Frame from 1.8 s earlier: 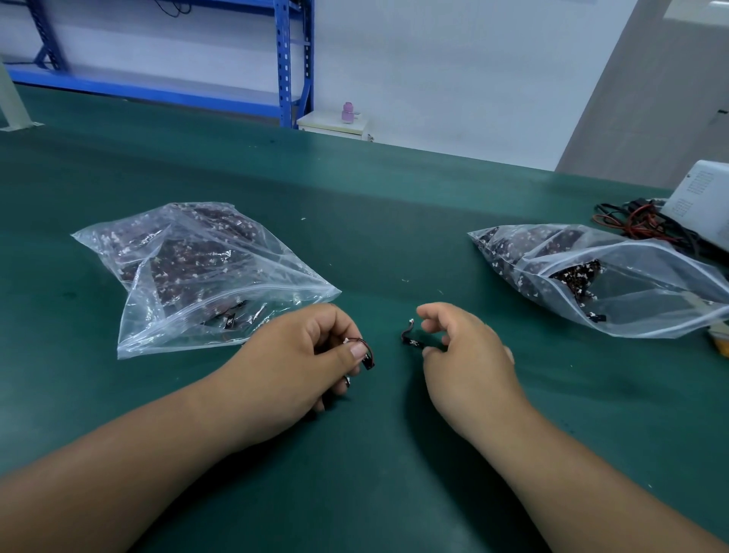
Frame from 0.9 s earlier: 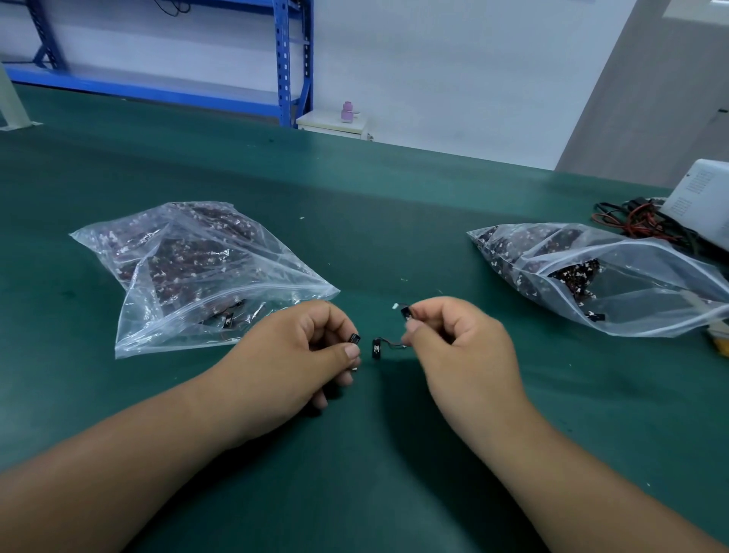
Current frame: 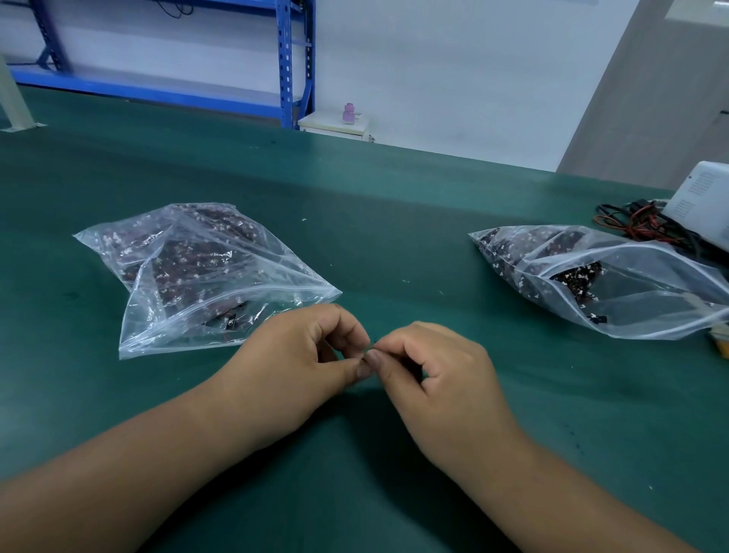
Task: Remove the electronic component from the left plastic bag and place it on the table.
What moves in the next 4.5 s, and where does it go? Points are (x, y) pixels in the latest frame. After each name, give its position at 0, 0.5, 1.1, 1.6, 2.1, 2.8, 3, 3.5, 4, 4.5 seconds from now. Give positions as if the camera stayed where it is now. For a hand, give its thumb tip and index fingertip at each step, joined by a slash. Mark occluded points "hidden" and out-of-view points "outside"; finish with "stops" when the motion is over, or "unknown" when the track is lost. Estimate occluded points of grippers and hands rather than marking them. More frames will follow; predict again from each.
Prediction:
small black wired component: (368, 352) (386, 350) (408, 348) (408, 348) (408, 348) hidden hidden hidden hidden hidden
tangled bunch of wired components: hidden hidden hidden hidden (272, 303) (288, 322) (297, 329) (325, 345) (311, 360) (301, 381)
left hand: (371, 366)/(367, 349) (248, 297)/(247, 304) (248, 274)/(247, 259) (253, 288)/(252, 297) (273, 300)/(262, 302) (291, 314)/(277, 317) (300, 318)/(283, 322) (333, 342)/(316, 337) (324, 350)/(311, 346) (324, 331)/(311, 333)
right hand: (372, 351)/(375, 361) (407, 344)/(404, 341) (428, 333)/(416, 329) (423, 333)/(415, 330) (423, 334)/(415, 329) (420, 348)/(402, 344) (415, 354)/(392, 349) (428, 348)/(405, 322) (399, 349)/(378, 340) (417, 347)/(401, 319)

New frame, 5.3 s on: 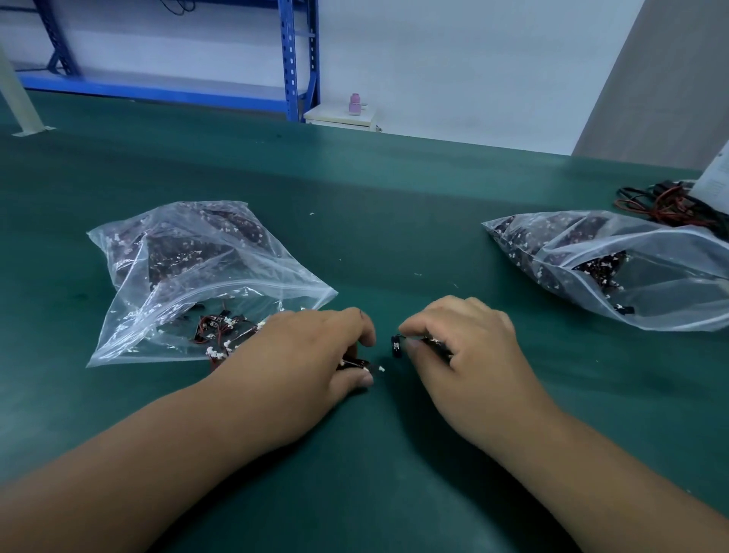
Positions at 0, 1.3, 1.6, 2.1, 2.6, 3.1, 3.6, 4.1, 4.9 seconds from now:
small black wired component: (434, 344) (416, 329) (451, 302) (459, 313) (472, 309) (486, 320) hidden hidden hidden
left hand: (377, 374)/(374, 343) (375, 374)/(374, 368) (373, 376)/(374, 370) (374, 376)/(376, 366) (374, 377)/(376, 368) (368, 376)/(380, 366) (368, 373)/(383, 357) (367, 379)/(381, 368) (367, 379)/(376, 348)
right hand: (408, 342)/(399, 343) (428, 329)/(424, 334) (464, 303)/(458, 303) (461, 320)/(456, 309) (461, 312)/(465, 307) (489, 314)/(480, 300) (492, 317)/(463, 296) (472, 317)/(454, 307) (409, 359)/(398, 359)

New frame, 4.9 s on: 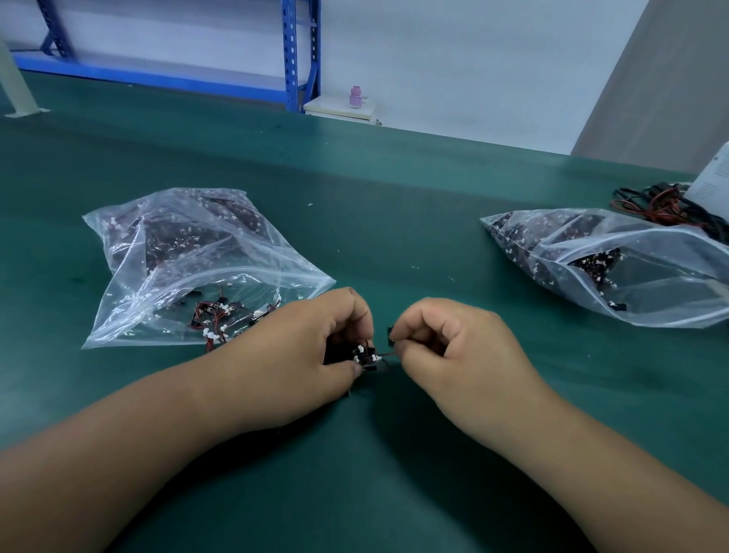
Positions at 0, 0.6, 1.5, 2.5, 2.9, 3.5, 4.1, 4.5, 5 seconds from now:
tangled bunch of wired components: (355, 353) (349, 352) (352, 357) (351, 373) (350, 363) (350, 348) (347, 349) (344, 357) (339, 368)
small black wired component: hidden (383, 353) (410, 310) (410, 362) (382, 383) (419, 403) (420, 388) stops
small black wired component: hidden hidden hidden hidden (391, 320) (382, 353) (372, 354) (377, 355) (453, 289)
left hand: (362, 367)/(373, 337) (367, 369)/(381, 335) (341, 360)/(366, 363) (383, 390)/(392, 361) (391, 365)/(401, 308) (373, 353)/(392, 353) (366, 363)/(381, 355) (373, 365)/(375, 357) (373, 388)/(360, 378)
right hand: (404, 348)/(394, 348) (377, 361)/(384, 362) (428, 298)/(427, 302) (430, 322)/(431, 331) (406, 335)/(406, 345) (424, 345)/(421, 354) (436, 346)/(436, 349) (411, 341)/(411, 337) (481, 256)/(480, 283)

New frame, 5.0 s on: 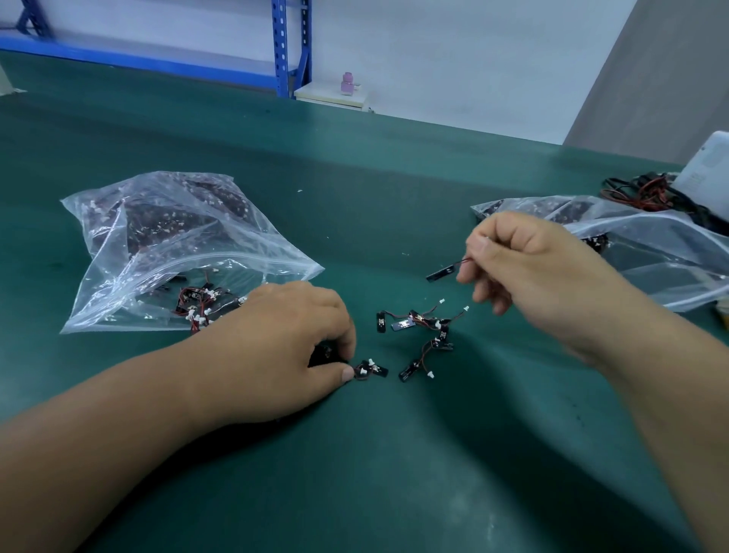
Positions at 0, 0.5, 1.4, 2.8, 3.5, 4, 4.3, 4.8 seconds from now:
tangled bunch of wired components: (326, 352) (331, 350) (332, 326) stops
small black wired component: (441, 273) (437, 323) (378, 394) stops
left hand: (359, 371)/(347, 362) (356, 365)/(350, 358) (347, 328)/(341, 329) (350, 331)/(340, 335) stops
right hand: (469, 240)/(467, 267) (424, 311)/(433, 323) (452, 271)/(443, 289) (421, 360)/(406, 363) (479, 323)/(447, 337) (463, 330)/(432, 332) (473, 317)/(447, 323) (474, 329)/(449, 338)

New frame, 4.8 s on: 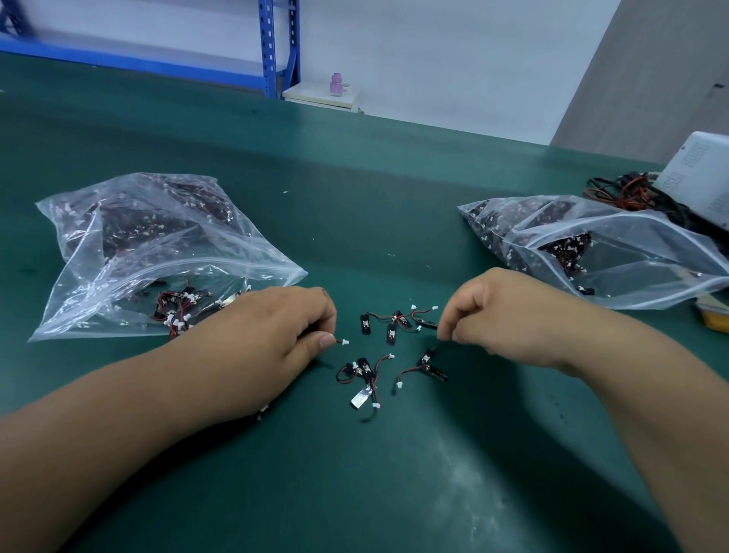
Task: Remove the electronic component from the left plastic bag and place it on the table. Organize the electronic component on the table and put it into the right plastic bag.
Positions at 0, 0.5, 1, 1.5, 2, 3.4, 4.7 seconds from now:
tangled bunch of wired components: (312, 331) (312, 331) (315, 335) (330, 362) (311, 349) (299, 355) (303, 345)
left hand: (333, 335)/(325, 340) (335, 338)/(329, 341) (328, 347)/(338, 347) (345, 355)/(345, 328) (327, 353)/(341, 340) (302, 370)/(304, 370) (321, 353)/(316, 353)
right hand: (459, 329)/(434, 339) (430, 319)/(442, 318) (392, 303)/(406, 311) (395, 294)/(408, 314) (462, 296)/(474, 306) (476, 312)/(440, 283) (443, 317)/(463, 328)

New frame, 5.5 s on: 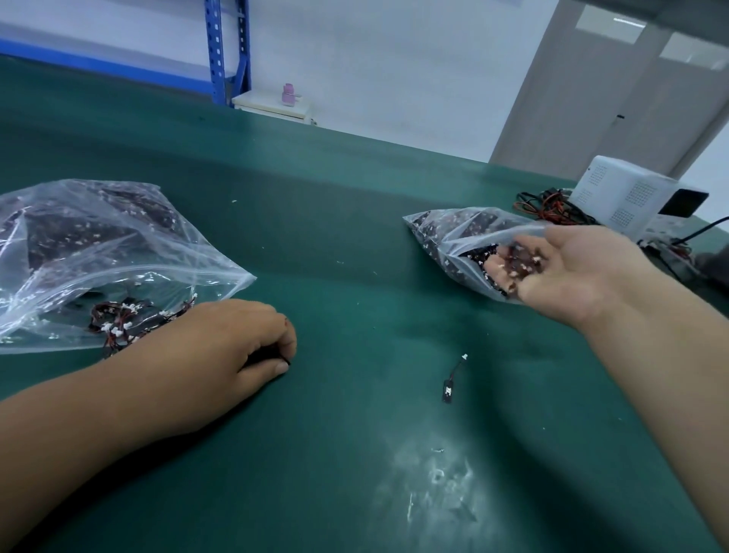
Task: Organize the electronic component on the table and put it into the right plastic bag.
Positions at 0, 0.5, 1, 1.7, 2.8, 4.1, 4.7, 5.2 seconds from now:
tangled bunch of wired components: (265, 355) (267, 354) (276, 353) (264, 337) (236, 348) (253, 354) (264, 346) (264, 372)
small black wired component: hidden hidden (289, 360) (288, 345) (304, 305) stops
left hand: (281, 371)/(283, 363) (287, 364)/(289, 361) (281, 360)/(298, 356) (283, 346)/(298, 330) (255, 346)/(262, 324) (276, 357)/(273, 350) (287, 351)/(269, 353) (292, 351)/(289, 349)
right hand: (531, 234)/(499, 232) (453, 346)/(452, 333) (473, 324)/(486, 336) (287, 355)/(305, 355) (328, 309)/(326, 316) (346, 309)/(347, 316) (316, 347)/(319, 354) (290, 359)/(302, 361)

